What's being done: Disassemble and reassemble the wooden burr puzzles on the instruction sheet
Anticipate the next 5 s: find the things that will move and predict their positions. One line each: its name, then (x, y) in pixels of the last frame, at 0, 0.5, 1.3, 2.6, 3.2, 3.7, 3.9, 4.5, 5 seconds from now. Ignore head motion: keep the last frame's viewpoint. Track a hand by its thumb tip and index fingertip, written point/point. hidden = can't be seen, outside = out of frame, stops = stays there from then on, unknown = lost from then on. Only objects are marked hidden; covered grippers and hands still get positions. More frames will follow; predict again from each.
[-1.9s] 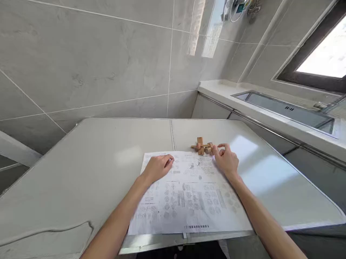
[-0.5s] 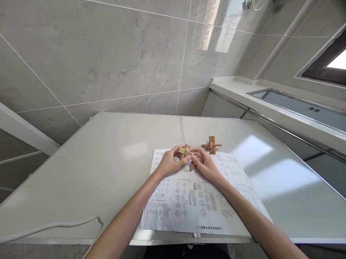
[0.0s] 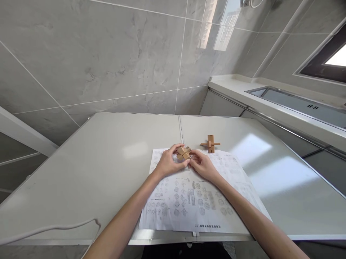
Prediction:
light wooden burr puzzle: (184, 153) (184, 154) (187, 155) (191, 155) (196, 148) (195, 148) (194, 149) (189, 147) (186, 148)
left hand: (188, 161)/(186, 146) (187, 162)/(188, 146) (194, 166)/(189, 148) (194, 165)/(190, 148) (179, 153)/(174, 141) (176, 158)/(174, 147) (183, 158)/(181, 147) (188, 154)/(188, 156) (182, 153)/(177, 159)
right hand: (187, 158)/(185, 155) (190, 153)/(190, 156) (193, 152)/(198, 161) (196, 151)/(197, 159) (201, 146)/(205, 156) (201, 146)/(205, 156) (200, 147)/(203, 157) (195, 148)/(192, 158) (193, 152)/(196, 157)

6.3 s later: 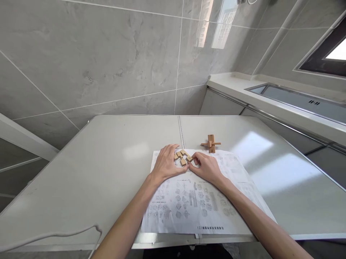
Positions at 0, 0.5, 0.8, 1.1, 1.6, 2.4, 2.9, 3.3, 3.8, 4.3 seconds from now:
light wooden burr puzzle: (184, 158) (182, 159) (179, 158) (167, 152) (162, 151) stops
brown notched wooden puzzle slat: (211, 142) (211, 142) (211, 142) (211, 142) (211, 142) (211, 142) (211, 142) (211, 138) (207, 140) (199, 145)
left hand: (187, 166)/(182, 147) (191, 167)/(187, 151) (189, 164)/(185, 153) (175, 152)/(170, 149) (185, 159)/(186, 155) (189, 167)/(183, 174) (189, 165)/(184, 172) (190, 165)/(184, 172) (190, 166)/(183, 172) (188, 160)/(184, 165)
right hand: (191, 163)/(196, 164) (189, 165)/(187, 162) (190, 164)/(185, 162) (190, 163)/(186, 162) (191, 162)/(186, 162) (190, 160)/(186, 161) (193, 150)/(192, 154) (209, 139)/(203, 143) (205, 141)/(203, 146) (194, 151)/(192, 161)

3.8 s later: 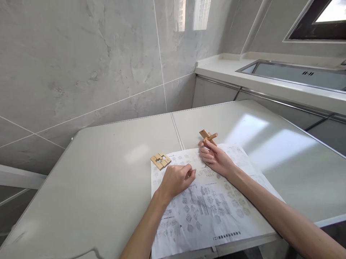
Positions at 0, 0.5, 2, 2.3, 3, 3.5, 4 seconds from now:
brown notched wooden puzzle slat: (207, 137) (200, 145) (188, 157) stops
left hand: (193, 171)/(187, 179) (190, 165)/(187, 171) (197, 172)/(187, 148) (198, 171)/(186, 147) (197, 171)/(184, 146) (196, 169)/(184, 147) (180, 156)/(193, 160)
right hand: (205, 140)/(204, 146) (195, 155)/(195, 166) (197, 156)/(205, 168) (196, 155)/(207, 167) (195, 155)/(207, 167) (195, 154)/(207, 167) (197, 154)/(204, 167)

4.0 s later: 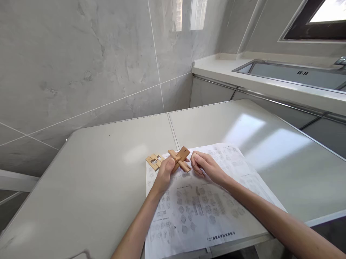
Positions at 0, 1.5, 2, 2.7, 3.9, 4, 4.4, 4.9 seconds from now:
brown notched wooden puzzle slat: (181, 158) (181, 155) (182, 154) (183, 158) (187, 164) (187, 164) (187, 165) (178, 170)
brown wooden slat with center slot: hidden hidden hidden hidden (193, 142) (191, 144) (189, 148) (189, 158)
brown wooden slat with side notch: hidden hidden hidden hidden (197, 145) (195, 146) (193, 150) (193, 159)
left hand: (174, 157)/(188, 161) (176, 158)/(186, 154) (180, 158)/(185, 151) (180, 161)/(183, 151) (187, 165)/(187, 163) (185, 164)/(187, 163) (185, 164)/(186, 163) (197, 176)/(179, 145)
right hand: (191, 154)/(198, 168) (188, 158)/(190, 173) (188, 159)/(203, 173) (191, 161)/(197, 170) (199, 146)/(208, 157) (197, 149)/(207, 160) (196, 152)/(206, 164) (197, 160)/(206, 167)

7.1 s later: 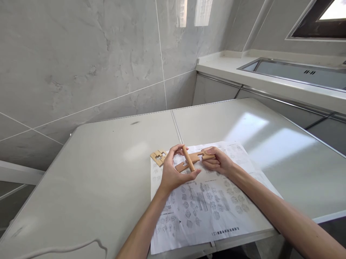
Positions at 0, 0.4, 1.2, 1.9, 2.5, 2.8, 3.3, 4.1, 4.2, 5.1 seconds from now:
brown wooden slat with center slot: (189, 159) (177, 154) (200, 177) (192, 171) (186, 161) (182, 156) (183, 156) (184, 156) (185, 156) (169, 161)
brown wooden slat with side notch: (201, 155) (205, 150) (203, 140) (203, 139) (199, 138) (192, 146) (191, 160) (188, 157) (188, 158) (176, 163)
left hand: (200, 170)/(185, 147) (191, 162)/(176, 143) (212, 199)/(209, 164) (197, 177)/(203, 167) (185, 159)/(192, 153) (183, 157)/(183, 143) (193, 164)/(191, 154) (189, 162)/(190, 149) (188, 161)/(189, 149) (197, 176)/(202, 182)
right hand: (204, 152)/(214, 158) (210, 148)/(221, 154) (209, 141)/(218, 150) (209, 141)/(218, 150) (201, 143)/(204, 152) (200, 144)/(204, 154) (195, 150)/(195, 155) (190, 157)/(185, 152) (190, 157)/(184, 151) (195, 159)/(190, 161)

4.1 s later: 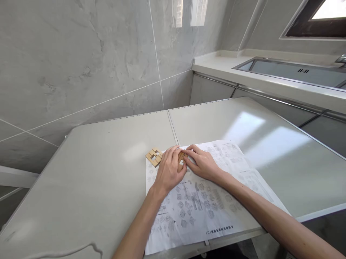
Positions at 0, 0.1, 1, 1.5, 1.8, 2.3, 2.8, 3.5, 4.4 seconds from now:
brown wooden slat with center slot: (180, 157) (180, 157) (165, 162) stops
brown wooden slat with side notch: (184, 158) (184, 158) (171, 164) stops
left hand: (184, 162)/(185, 150) (183, 161)/(184, 149) (192, 176)/(196, 182) stops
right hand: (185, 157)/(181, 153) (185, 158)/(179, 152) (191, 160)/(185, 162) (191, 161)/(187, 165) stops

